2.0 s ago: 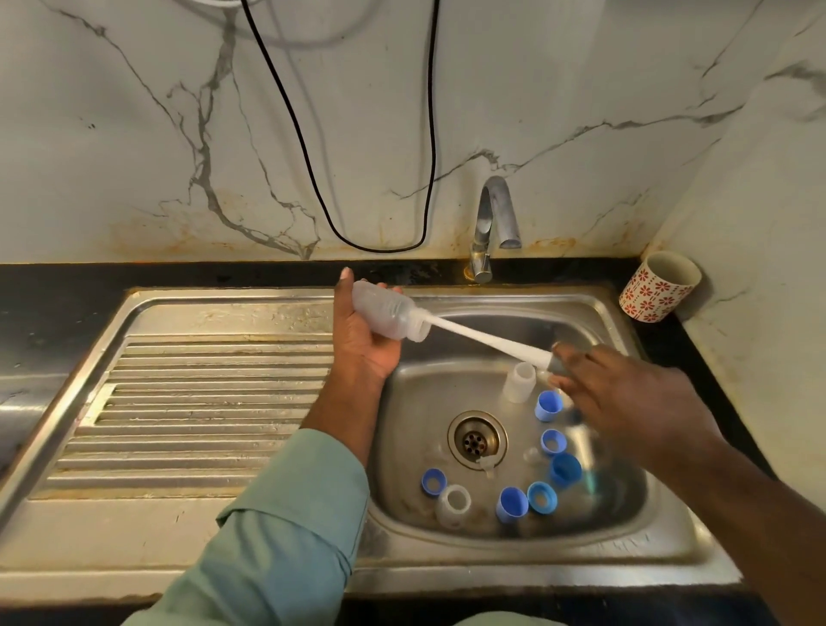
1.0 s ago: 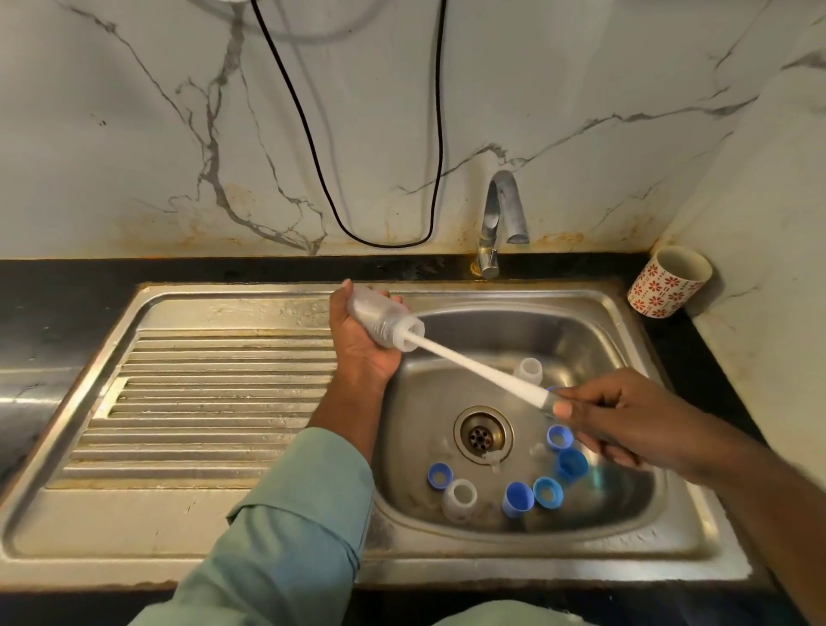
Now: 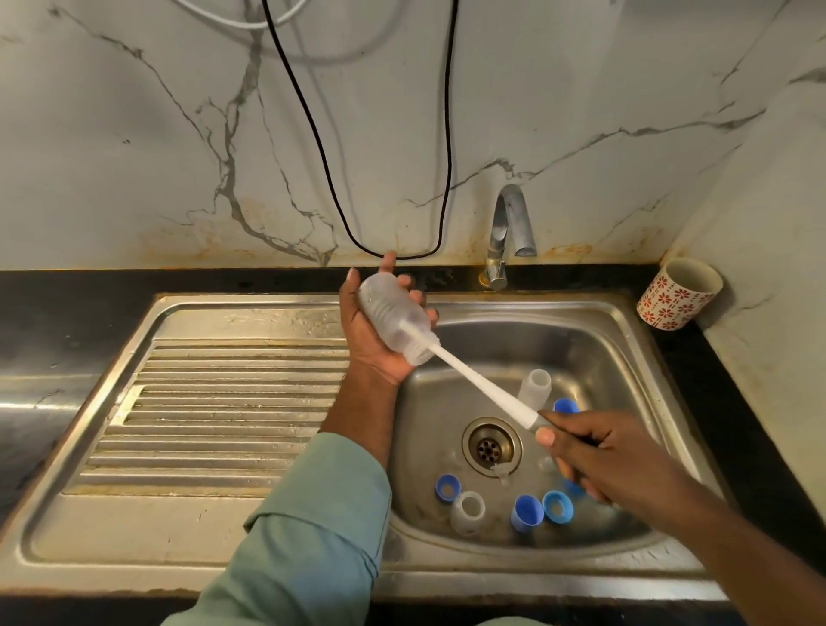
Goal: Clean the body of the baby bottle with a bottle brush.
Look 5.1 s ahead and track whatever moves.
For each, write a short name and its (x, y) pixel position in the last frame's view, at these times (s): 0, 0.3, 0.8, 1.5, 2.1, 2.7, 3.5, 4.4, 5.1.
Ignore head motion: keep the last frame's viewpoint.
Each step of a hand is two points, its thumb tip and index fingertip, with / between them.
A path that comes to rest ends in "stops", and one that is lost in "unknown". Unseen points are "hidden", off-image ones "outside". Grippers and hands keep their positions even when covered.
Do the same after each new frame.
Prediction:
clear plastic baby bottle: (396, 316) (424, 322) (410, 321) (407, 308) (390, 320) (391, 320) (371, 336) (373, 329) (362, 318)
white and grey bottle brush: (498, 395) (518, 394) (494, 403) (500, 401) (536, 370) (546, 349) (530, 406) (483, 402) (505, 383)
left hand: (360, 271)/(401, 268) (378, 289)/(390, 307) (386, 267)/(404, 299) (389, 257)/(406, 274) (373, 274)/(373, 293) (373, 287)/(377, 296) (340, 300)/(347, 318) (369, 263)/(362, 297) (336, 272)/(336, 290)
right hand: (538, 436)/(523, 428) (548, 428)/(540, 417) (534, 444)/(523, 457) (537, 442)/(528, 469) (600, 407)/(597, 384) (615, 367)/(623, 349) (568, 415)/(558, 442) (517, 429)/(511, 411) (543, 405)/(543, 404)

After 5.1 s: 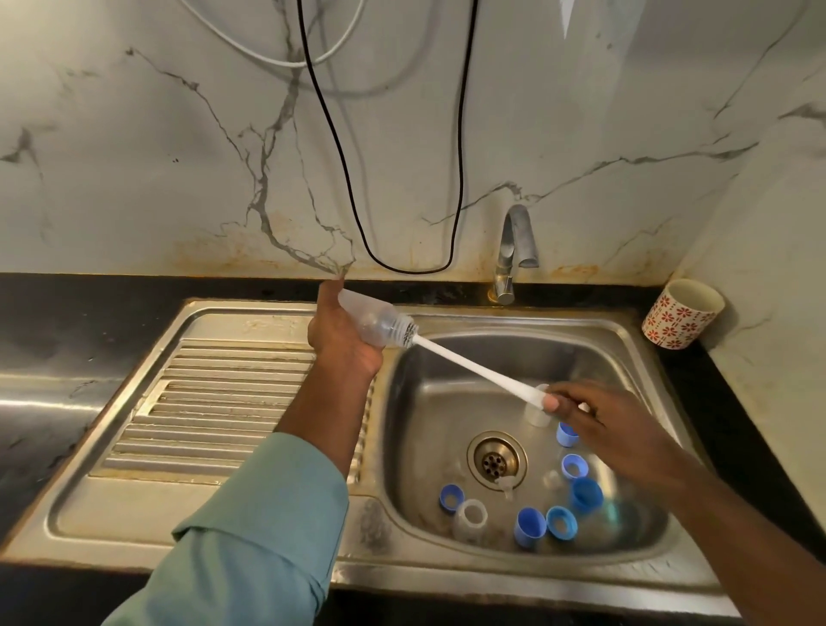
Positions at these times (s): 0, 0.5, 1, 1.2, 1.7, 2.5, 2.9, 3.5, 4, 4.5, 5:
clear plastic baby bottle: (376, 319) (383, 319) (391, 323) (397, 322) (398, 334) (409, 317) (407, 304) (407, 300) (399, 301) (402, 306) (396, 308)
white and grey bottle brush: (506, 382) (515, 373) (529, 368) (538, 367) (532, 385) (549, 385) (536, 366) (524, 360) (531, 350) (516, 379) (521, 345)
left hand: (354, 275)/(353, 293) (365, 277)/(359, 297) (374, 284)/(372, 300) (383, 279)/(379, 299) (381, 293)/(376, 316) (392, 273)/(380, 286) (395, 264)/(391, 285) (390, 256)/(384, 279) (383, 257)/(372, 276) (387, 262)/(377, 282) (383, 259)/(370, 284)
right hand: (541, 403)/(542, 404) (551, 410)/(558, 379) (569, 401)/(572, 380) (578, 376)/(573, 382) (572, 391)/(581, 415) (582, 432)/(587, 403) (571, 376)/(569, 390) (547, 396)/(561, 383) (563, 375)/(560, 352) (538, 397)/(536, 399) (546, 381)/(555, 381)

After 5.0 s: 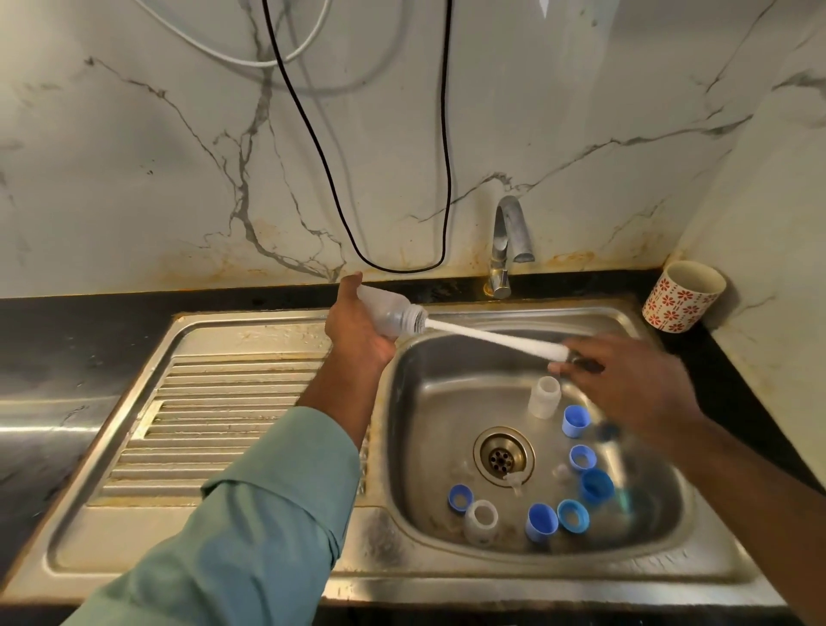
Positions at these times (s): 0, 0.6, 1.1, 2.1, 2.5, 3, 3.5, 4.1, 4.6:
clear plastic baby bottle: (390, 312) (364, 314) (379, 303) (364, 311) (398, 301) (406, 298) (420, 320) (409, 337) (408, 325)
white and grey bottle brush: (521, 343) (495, 390) (477, 379) (470, 404) (488, 389) (489, 380) (501, 399) (498, 420) (501, 408)
left hand: (372, 263)/(362, 289) (376, 292)/(325, 300) (399, 289)/(360, 274) (393, 302)/(353, 277) (420, 295)/(382, 274) (429, 289)/(392, 270) (441, 312)/(407, 294) (429, 324)/(394, 315) (433, 310)/(394, 300)
right hand: (549, 379)/(559, 378) (514, 423)/(491, 400) (481, 392)/(467, 375) (469, 415)/(457, 401) (485, 398)/(473, 379) (484, 388)/(474, 361) (500, 405)/(492, 390) (500, 427)/(485, 413) (503, 413)/(491, 388)

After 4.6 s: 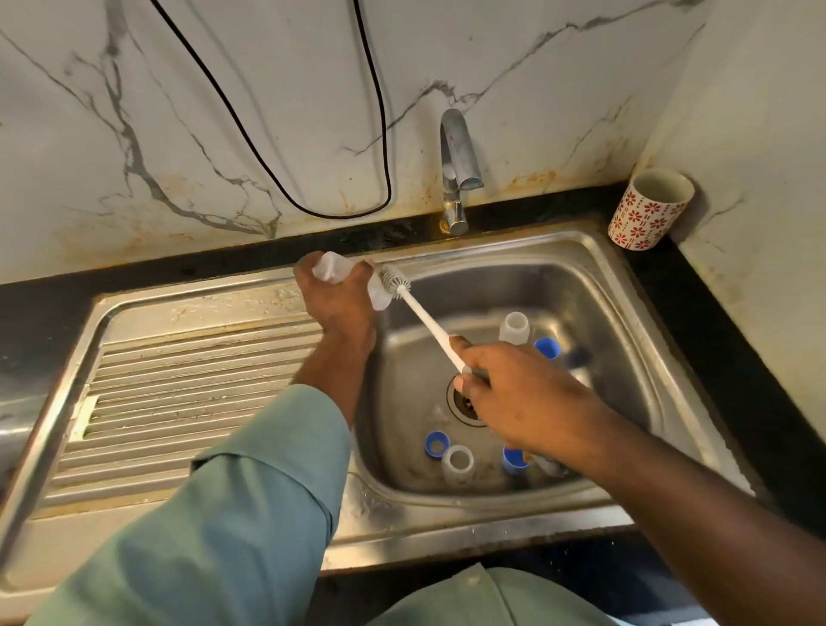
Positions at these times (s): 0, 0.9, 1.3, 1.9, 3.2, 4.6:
clear plastic baby bottle: (352, 279) (369, 274) (374, 273) (359, 279) (342, 272) (345, 263)
white and grey bottle brush: (460, 361) (482, 339) (485, 312) (485, 318) (448, 329) (446, 329)
left hand: (379, 258)/(332, 253) (350, 249)/(360, 265) (377, 257)/(343, 267) (367, 266)/(353, 273) (370, 284)/(334, 244) (366, 275)/(335, 243)
right hand: (461, 367)/(447, 340) (487, 355)/(467, 310) (488, 332)/(474, 278) (494, 338)/(471, 273) (449, 330)/(431, 291) (451, 323)/(429, 297)

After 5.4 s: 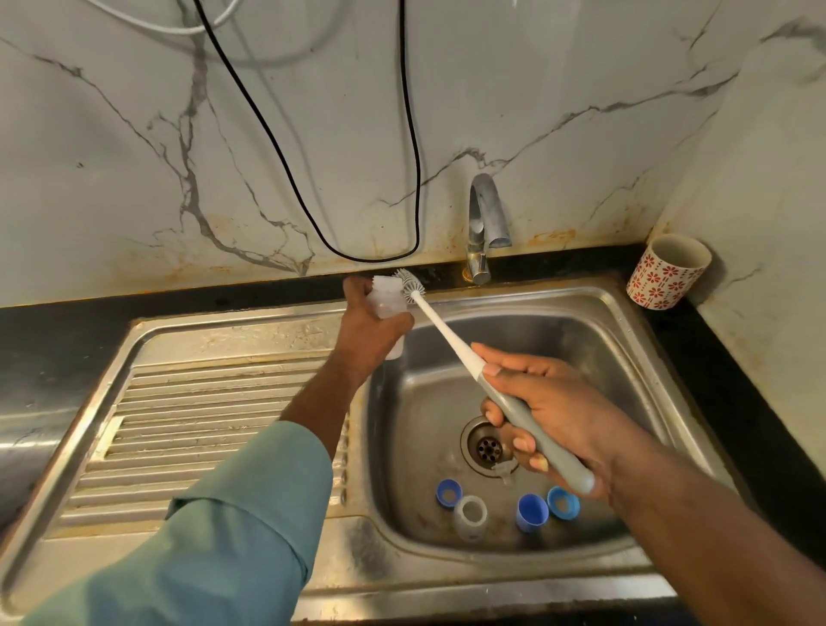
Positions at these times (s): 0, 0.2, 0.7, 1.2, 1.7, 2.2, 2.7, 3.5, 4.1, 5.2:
clear plastic baby bottle: (388, 310) (366, 305) (376, 308) (402, 311) (387, 313) (390, 302) (381, 303) (382, 292) (388, 289) (376, 297)
white and grey bottle brush: (479, 369) (474, 379) (471, 371) (489, 362) (476, 360) (490, 358) (469, 356) (492, 377) (487, 368) (464, 377)
left hand: (407, 319)/(372, 285) (403, 311)/(362, 288) (403, 318)/(380, 290) (429, 315)/(399, 284) (405, 313)/(366, 289) (405, 317)/(385, 283) (410, 307)/(377, 285) (396, 317)/(374, 273) (412, 302)/(378, 274) (372, 274)/(361, 284)
right hand: (484, 369)/(465, 338) (479, 375)/(460, 343) (475, 365)/(459, 338) (496, 357)/(477, 330) (485, 359)/(466, 332) (499, 356)/(476, 333) (483, 354)/(456, 330) (502, 413)/(488, 350) (502, 400)/(472, 332) (464, 397)/(449, 345)

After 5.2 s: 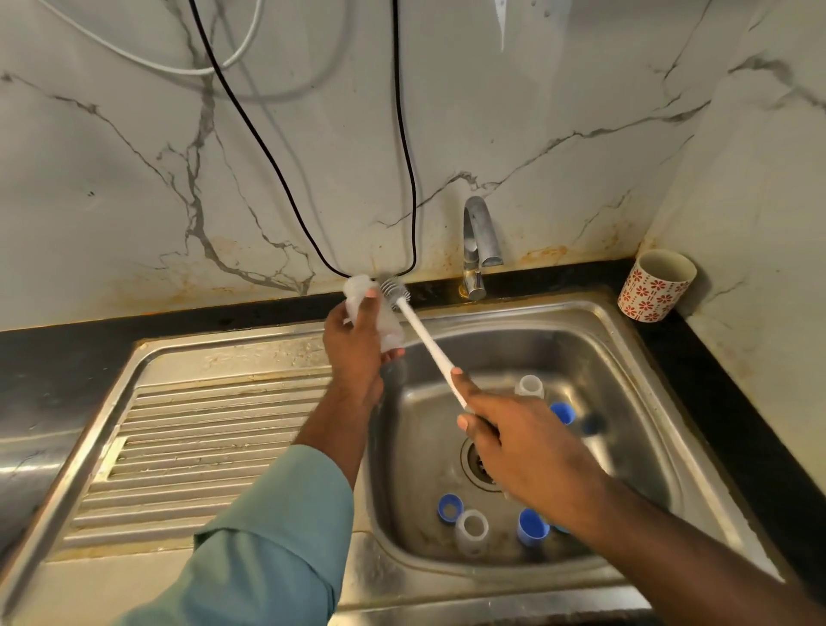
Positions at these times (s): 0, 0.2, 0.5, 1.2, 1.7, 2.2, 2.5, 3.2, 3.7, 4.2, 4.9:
clear plastic baby bottle: (374, 314) (382, 320) (366, 315) (374, 309) (347, 311) (377, 311) (381, 316) (335, 329) (339, 328) (361, 333) (338, 374)
white and grey bottle brush: (460, 390) (449, 393) (442, 395) (442, 381) (450, 410) (450, 386) (455, 396) (450, 404) (441, 409) (490, 409) (478, 397)
left hand: (370, 292)/(360, 301) (364, 290)/(362, 302) (346, 287)/(346, 301) (357, 288)/(359, 298) (325, 285)/(335, 303) (363, 288)/(360, 298) (363, 292)/(364, 302) (323, 310)/(322, 320) (321, 313)/(336, 319) (349, 322)/(352, 322) (325, 367)/(325, 359)
right hand: (460, 409)/(445, 359) (450, 414)/(434, 363) (443, 414)/(424, 370) (443, 401)/(431, 348) (462, 435)/(448, 375) (453, 407)/(442, 358) (460, 420)/(446, 370) (469, 421)/(445, 401) (461, 430)/(446, 402) (508, 431)/(490, 400) (502, 413)/(482, 383)

